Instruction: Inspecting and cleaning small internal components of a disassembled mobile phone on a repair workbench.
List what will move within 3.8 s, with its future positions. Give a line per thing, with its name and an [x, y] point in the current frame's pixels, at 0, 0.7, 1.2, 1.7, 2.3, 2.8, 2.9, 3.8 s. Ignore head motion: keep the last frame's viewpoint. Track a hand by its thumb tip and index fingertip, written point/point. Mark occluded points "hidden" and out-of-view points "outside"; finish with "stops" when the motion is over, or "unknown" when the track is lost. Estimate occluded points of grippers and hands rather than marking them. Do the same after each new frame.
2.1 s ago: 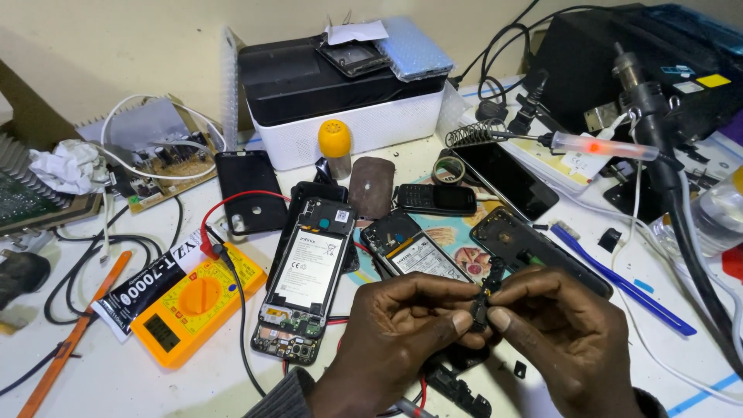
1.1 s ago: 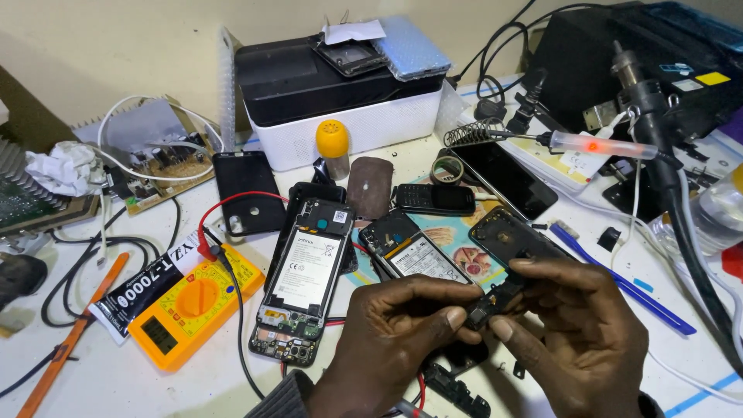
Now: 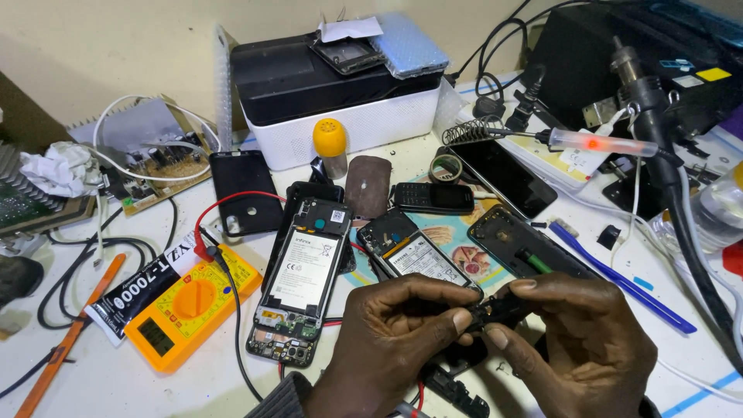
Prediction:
small black phone speaker: [477, 315] [478, 305] [479, 310] [477, 310] [472, 304] stops
black plastic speaker housing strip: [503, 307] [509, 291] hidden hidden hidden hidden hidden hidden
left hand: [472, 316]/[473, 298] [469, 318]/[473, 291] [469, 319]/[473, 296] [468, 319]/[472, 295] [462, 311]/[468, 289] [459, 307]/[467, 287] stops
right hand: [489, 329]/[529, 288] [503, 301]/[503, 279] [498, 308]/[505, 293] [497, 311]/[512, 298] [491, 311]/[496, 300] [489, 312]/[491, 303] [489, 311]/[490, 303] [486, 322]/[489, 311]

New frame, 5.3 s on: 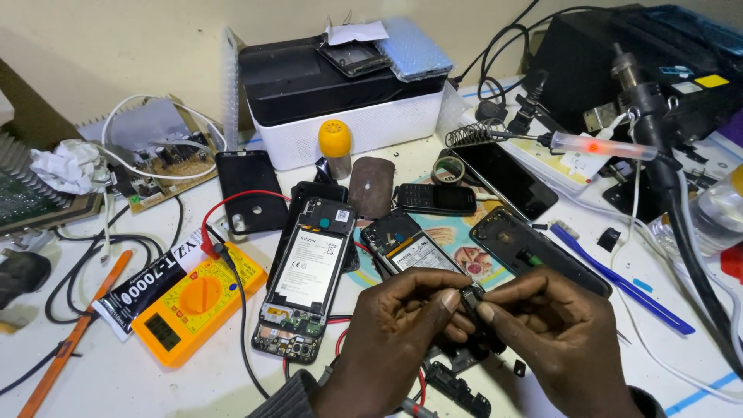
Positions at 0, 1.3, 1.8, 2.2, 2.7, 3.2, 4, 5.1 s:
soldering iron with clear glowing handle: [577, 145] [577, 145] [629, 114] [681, 194] [711, 219] [658, 274] [672, 310] [671, 315]
brown sandpaper piece: [371, 187] [371, 187] [371, 187] [371, 187] hidden hidden [440, 219] [500, 289]
left hand: [459, 298]/[471, 285] [468, 294]/[468, 276] [467, 294]/[475, 276] [513, 269]/[521, 262] [409, 173]/[405, 172] [374, 182]/[381, 179] [459, 244]/[448, 203] [508, 332]/[502, 312]
right hand: [484, 313]/[491, 306] [663, 159]/[673, 133] [677, 135]/[661, 107] outside/[714, 195] outside [655, 262]/[687, 268] [658, 314]/[672, 297] [681, 347]/[664, 319]

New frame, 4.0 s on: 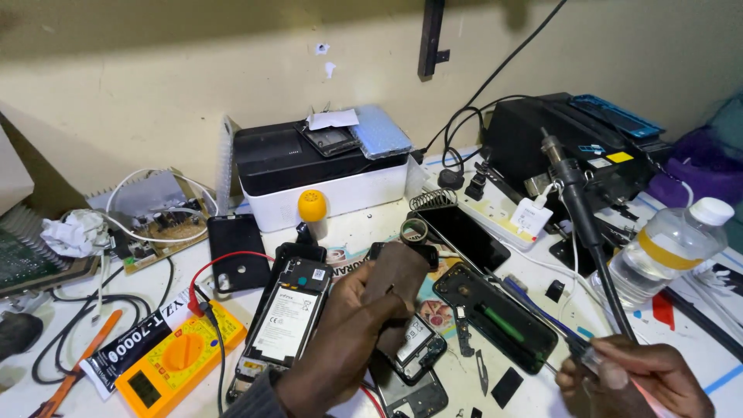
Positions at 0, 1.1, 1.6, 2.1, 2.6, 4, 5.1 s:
soldering iron with clear glowing handle: [598, 362] [610, 367] [612, 380] [603, 413] [603, 362] [612, 372] hidden
brown sandpaper piece: [396, 284] [441, 348] [438, 337] [448, 346] [450, 343] hidden [446, 344]
left hand: [409, 307]/[404, 269] [446, 387]/[442, 368] [447, 368]/[453, 351] [457, 383]/[432, 376] [454, 387]/[470, 364] [501, 412]/[480, 409] [458, 367]/[469, 328]
right hand: [587, 366]/[599, 350] [624, 398]/[606, 371] [639, 375]/[599, 365] [617, 390]/[582, 397] [612, 394]/[587, 361] [621, 369]/[622, 375] unknown

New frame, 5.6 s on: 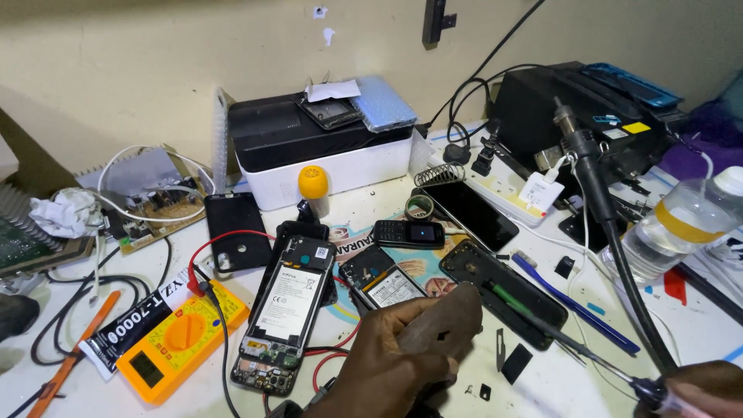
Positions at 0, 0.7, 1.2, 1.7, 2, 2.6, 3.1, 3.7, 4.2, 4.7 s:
soldering iron with clear glowing handle: [662, 397] [610, 382] [637, 366] [635, 344] [627, 350] [629, 346] [500, 318] [489, 308] [537, 307] [564, 296]
brown sandpaper piece: [445, 325] [447, 319] [450, 318] [452, 319] [438, 311] [376, 261] [334, 226] stops
small opened phone with battery exposed: [390, 290] [390, 290] [390, 290] [390, 290] [390, 290] [390, 290] [390, 290] [390, 290] [375, 288] [382, 289]
left hand: [452, 365]/[462, 307] [455, 351]/[464, 282] [464, 354]/[472, 300] [469, 360]/[490, 301] [451, 350]/[477, 285] [359, 247]/[339, 188] [449, 353]/[442, 255] [458, 342]/[447, 295] [455, 326]/[459, 331] [484, 322]/[477, 312]
right hand: [701, 391]/[681, 394] [630, 398]/[592, 355] [647, 347]/[635, 366] [647, 375]/[620, 346] [636, 373]/[610, 344] [660, 357]/[626, 324] [470, 345]/[471, 305] [469, 334]/[463, 293] [493, 328]/[516, 286] [538, 320]/[552, 261]

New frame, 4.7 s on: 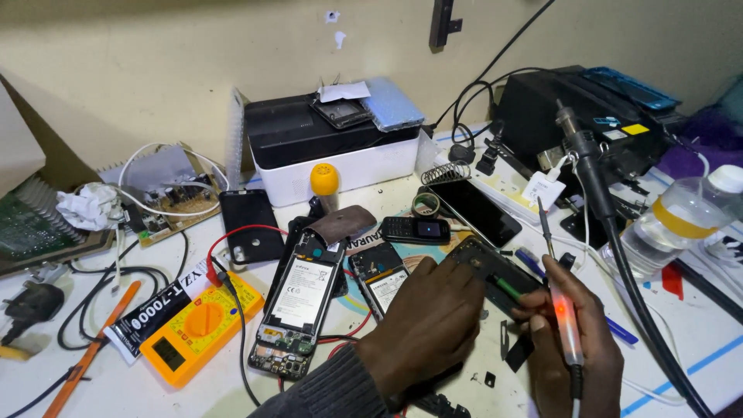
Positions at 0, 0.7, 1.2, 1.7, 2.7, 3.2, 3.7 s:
soldering iron with clear glowing handle: [558, 294] [465, 292] [468, 293] [469, 294] [484, 284] [605, 320] [571, 362]
small opened phone with battery exposed: [387, 287] [397, 299] stops
left hand: [483, 318]/[477, 309] [488, 306]/[480, 304] [490, 306]/[478, 307] [493, 308]/[478, 311] [495, 302]/[502, 304] [464, 297]/[480, 273] [403, 315]/[413, 300]
right hand: [533, 316]/[547, 261] [553, 191]/[549, 197] [545, 174]/[556, 182] [553, 172]/[560, 172] [513, 286]/[503, 234] [608, 361]/[588, 309] [554, 381]/[532, 347]

